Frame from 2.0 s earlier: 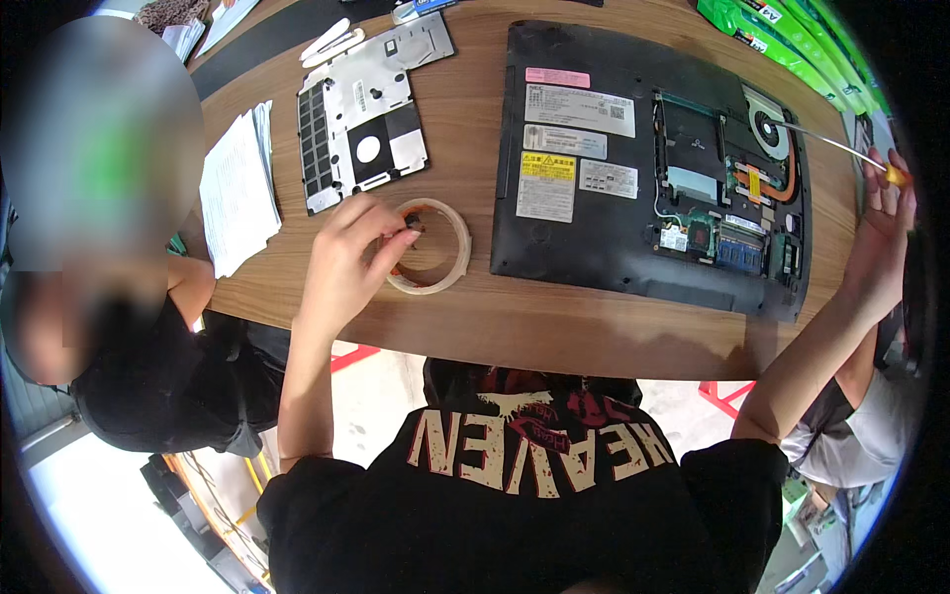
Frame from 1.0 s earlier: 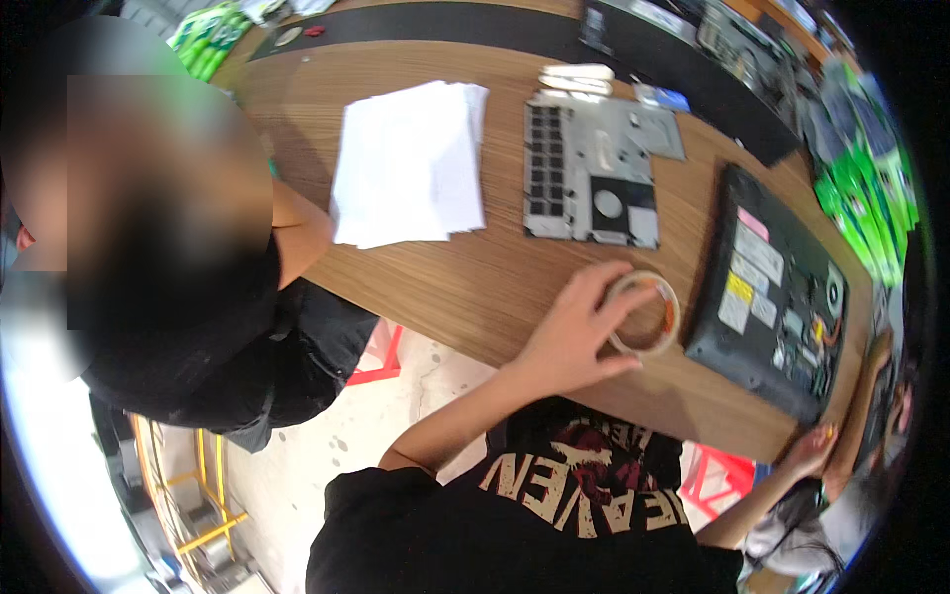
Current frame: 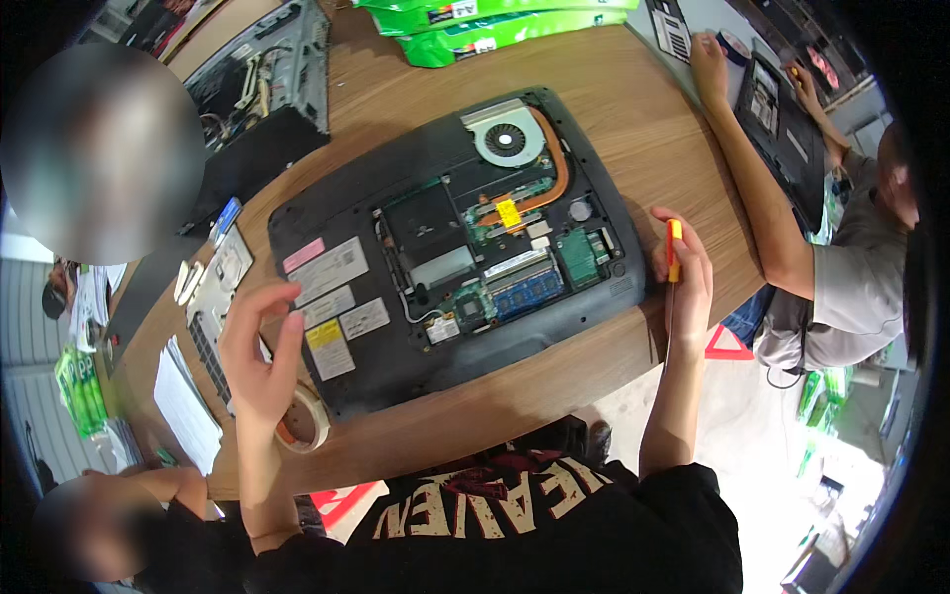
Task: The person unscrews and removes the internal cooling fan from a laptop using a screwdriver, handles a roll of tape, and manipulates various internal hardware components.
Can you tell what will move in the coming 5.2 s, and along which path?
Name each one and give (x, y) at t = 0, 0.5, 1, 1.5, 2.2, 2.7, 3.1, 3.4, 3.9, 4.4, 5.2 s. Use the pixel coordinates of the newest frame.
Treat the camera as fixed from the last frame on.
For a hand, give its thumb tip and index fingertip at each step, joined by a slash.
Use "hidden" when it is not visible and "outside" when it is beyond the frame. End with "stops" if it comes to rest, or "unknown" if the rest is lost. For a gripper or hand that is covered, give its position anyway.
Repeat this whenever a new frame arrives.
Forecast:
screwdriver with red and yellow handle: (674, 273) (704, 180) (610, 86) (596, 102) (581, 95) (587, 95) (583, 90) (571, 71) (558, 64) (559, 57) (573, 88)
left hand: (292, 313)/(288, 291) (434, 144)/(439, 130) (460, 120)/(463, 108) (455, 119)/(464, 111) (557, 118)/(567, 111) (559, 130)/(577, 112) (570, 126)/(581, 104) (567, 110)/(573, 75) (551, 108)/(552, 91) (543, 93)/(552, 80) (579, 112)/(561, 104)
right hand: (679, 240)/(656, 210) (716, 136)/(697, 114) (624, 73)/(642, 32) (609, 98)/(641, 56) (593, 110)/(591, 66) (586, 83)/(600, 53) (599, 75)/(608, 73) (588, 88)/(579, 67) (556, 71)/(560, 36) (563, 57)/(566, 41) (582, 62)/(573, 32)

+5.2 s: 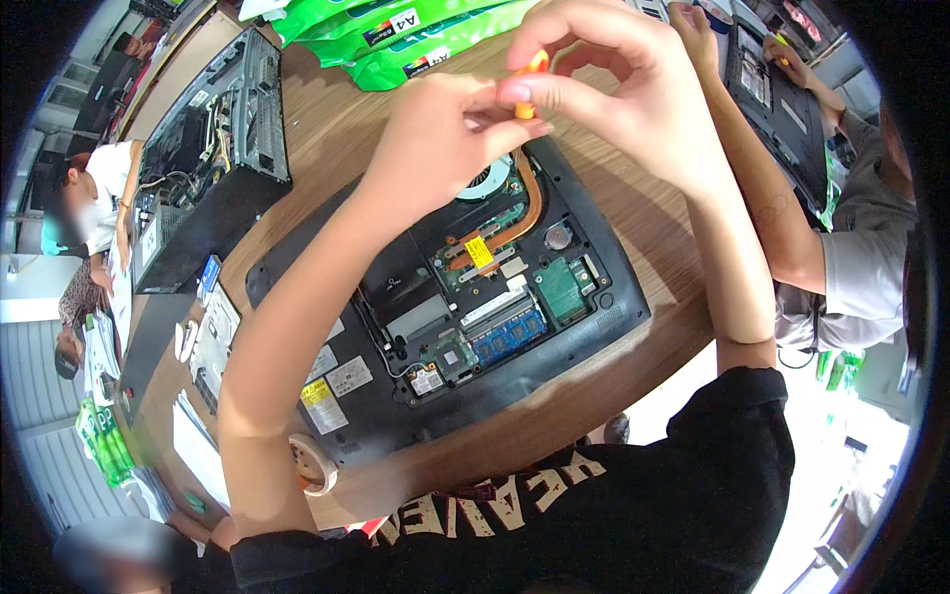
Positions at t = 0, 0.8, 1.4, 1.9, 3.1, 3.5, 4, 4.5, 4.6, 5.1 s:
screwdriver with red and yellow handle: (525, 107) (520, 95) (539, 81) (575, 52) (538, 24) (522, 33) (491, 55) (486, 49) (499, 26) (486, 46)
left hand: (539, 130)/(520, 120) (535, 141)/(508, 127) (513, 178)/(513, 147) (364, 269)/(360, 261) (250, 403)/(256, 410) (299, 296)/(294, 291) (413, 96)/(426, 72) (477, 91)/(490, 89) (476, 89)/(490, 87) (491, 96)/(484, 87)
right hand: (526, 80)/(508, 42) (515, 99)/(503, 48) (538, 73)/(531, 20) (595, 24)/outside (542, 0)/outside (522, 14)/outside (502, 32)/outside (490, 36)/outside (488, 41)/outside (455, 38)/outside

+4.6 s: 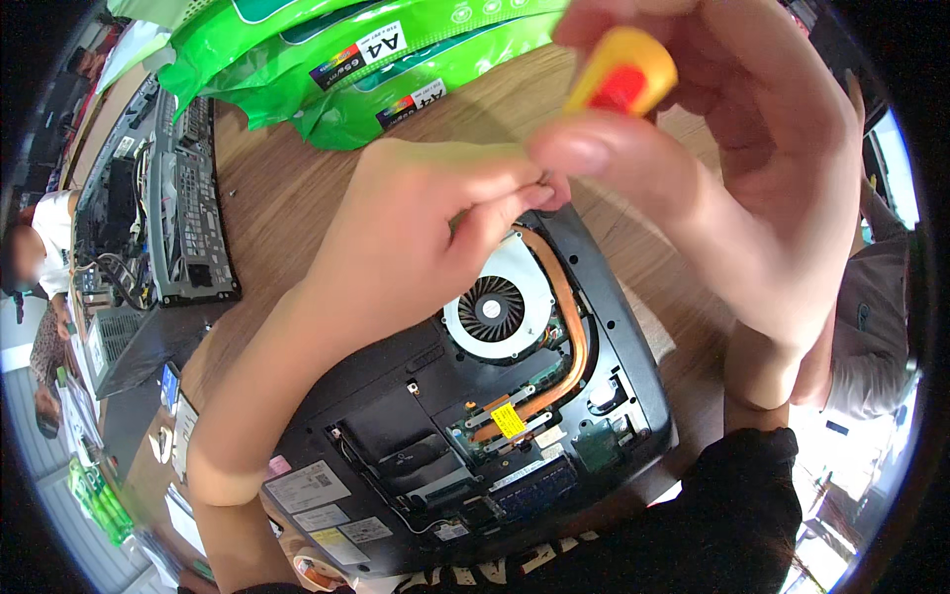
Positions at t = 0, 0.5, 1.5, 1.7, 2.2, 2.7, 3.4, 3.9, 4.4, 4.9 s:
screwdriver with red and yellow handle: (597, 97) (565, 133) (558, 107) (563, 122) (615, 145) (586, 129) (570, 103) (743, 53) (692, 359) (705, 479)
left hand: (518, 189)/(539, 182) (541, 200)/(528, 182) (563, 198)/(518, 179) (549, 203)/(534, 182) (550, 209)/(527, 190) (532, 199)/(533, 186) (519, 211)/(519, 176) (433, 264)/(433, 258) (306, 581)/(296, 582) (332, 566)/(321, 560)
right hand: (603, 157)/(645, 36) (527, 130)/(544, 3) (584, 56)/outside (600, 68)/outside (605, 88)/(591, 7) (670, 94)/(647, 13) (625, 91)/(584, 24) (839, 85)/outside unknown

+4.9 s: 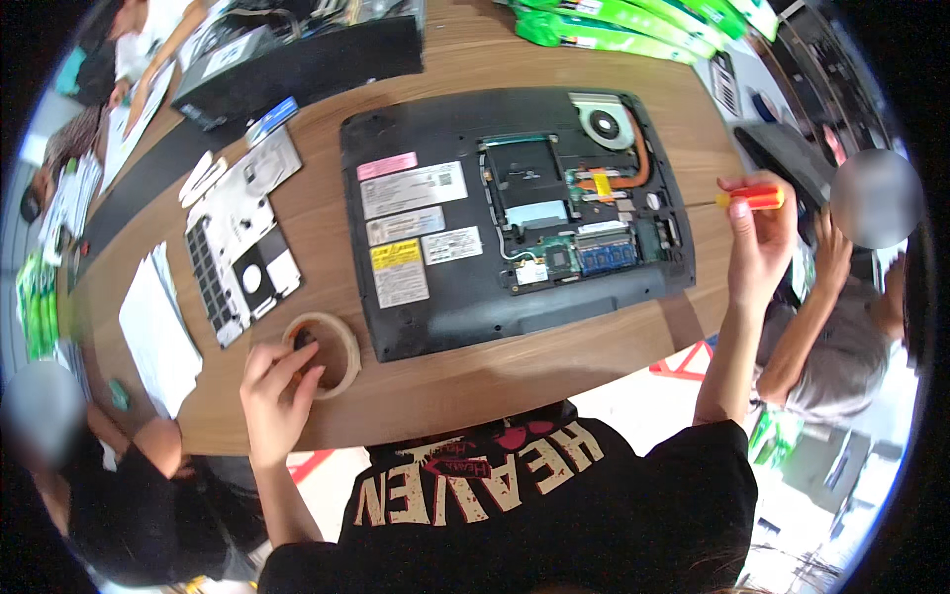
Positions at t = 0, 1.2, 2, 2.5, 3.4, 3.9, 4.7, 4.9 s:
screwdriver with red and yellow handle: (723, 200) (679, 212) (674, 191) (666, 206) (695, 172) (694, 172) (698, 171) (702, 154)
silver laptop cooling fan: (604, 123) (604, 123) (604, 123) (604, 123) (610, 134) (606, 107) stops
left hand: (313, 373)/(310, 353) (289, 348)/(291, 337) (292, 340)/(296, 332) (459, 230)/(469, 220) (603, 148)/(602, 129) (599, 148)/(605, 132) (590, 137)/(597, 125) (595, 138)/(605, 126)
right hand: (725, 197)/(745, 175) (685, 218)/(683, 218) (675, 193)/(672, 192) (673, 208)/(670, 206) (699, 177)/(695, 173) (698, 178)/(695, 176) (696, 175)/(701, 168) (699, 162)/(700, 151)

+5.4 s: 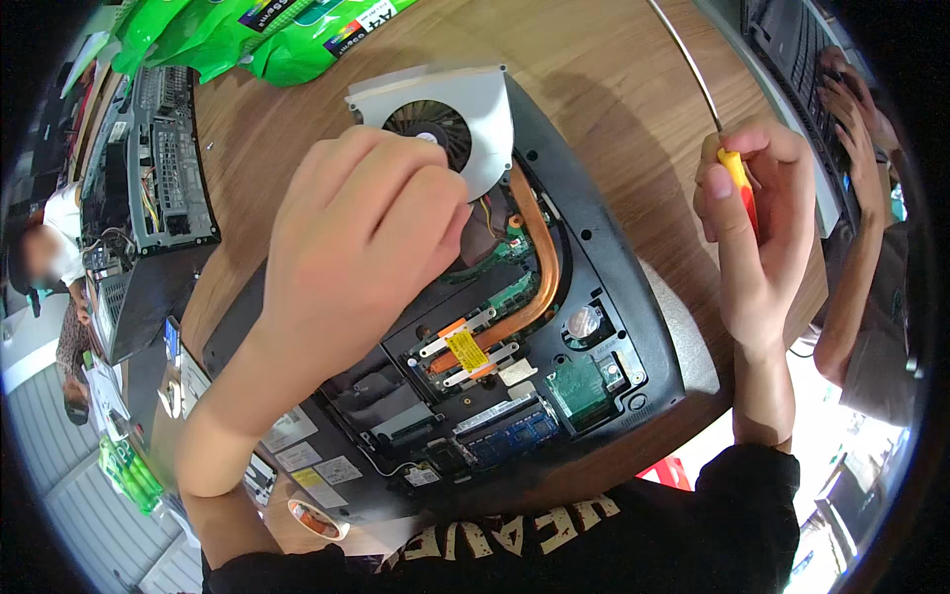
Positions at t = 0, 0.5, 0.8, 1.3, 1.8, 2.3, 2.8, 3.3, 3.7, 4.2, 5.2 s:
screwdriver with red and yellow handle: (723, 143) (702, 153) (714, 147) (723, 154) (697, 151) (701, 176) (617, 282) (614, 294) (631, 283) (694, 184) (745, 348)
silver laptop cooling fan: (432, 135) (414, 225) (396, 239) (401, 289) (404, 293) (402, 269) (402, 265) (411, 261) (413, 268) (398, 261) (389, 283)
left hand: (436, 213)/(441, 206) (420, 277)/(405, 235) (423, 286)/(392, 146) (428, 315)/(361, 195) (427, 327)/(352, 204) (404, 331)/(285, 190) (400, 325)/(265, 202) (403, 314)/(304, 171) (409, 310)/(333, 174) (443, 286)/(339, 172) (452, 546)/(452, 537)
right hand: (712, 171)/(722, 127) (696, 183)/(703, 150) (707, 178)/(715, 145) (717, 182)/(725, 152) (703, 186)/(705, 160) (692, 216)/(703, 180) (641, 315)/(639, 298) (653, 321)/(643, 300) (661, 319)/(653, 296) (686, 211)/(678, 176) (733, 357)/(750, 342)

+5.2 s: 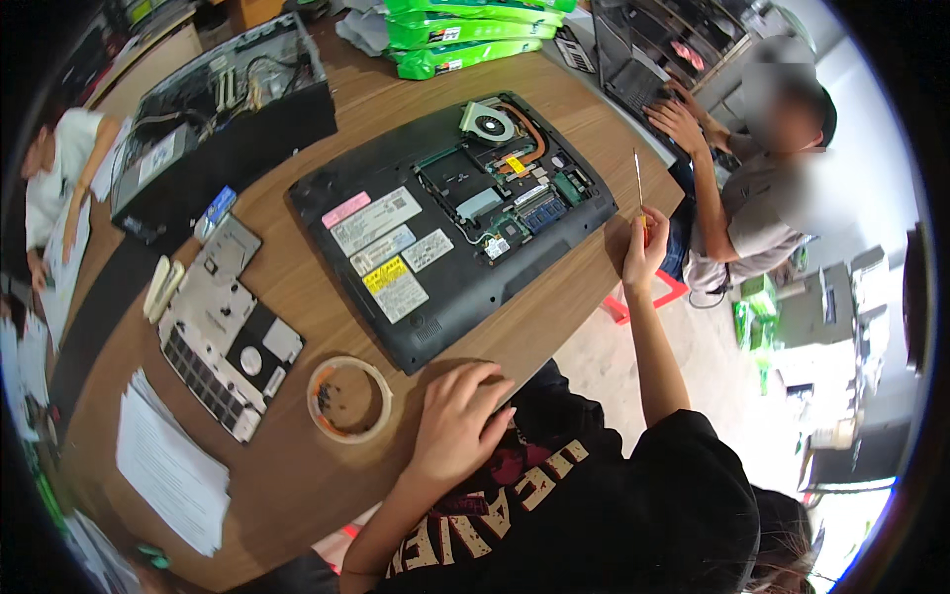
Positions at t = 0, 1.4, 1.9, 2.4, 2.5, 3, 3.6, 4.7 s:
screwdriver with red and yellow handle: (643, 212) (634, 217) (657, 129) (562, 93) (565, 99) (564, 97) (569, 93) (588, 103)
left hand: (509, 412)/(510, 384) (477, 409)/(482, 401) (491, 188)/(492, 155) (484, 170)/(480, 89) (485, 168)/(484, 87) (481, 160)/(488, 83) stops
right hand: (639, 219)/(644, 210) (637, 223)/(642, 217) (654, 128)/(648, 114) (572, 87)/(588, 64) (569, 100)/(590, 78) (573, 92)/(591, 77) (579, 96)/(591, 73) (598, 100)/(611, 86)

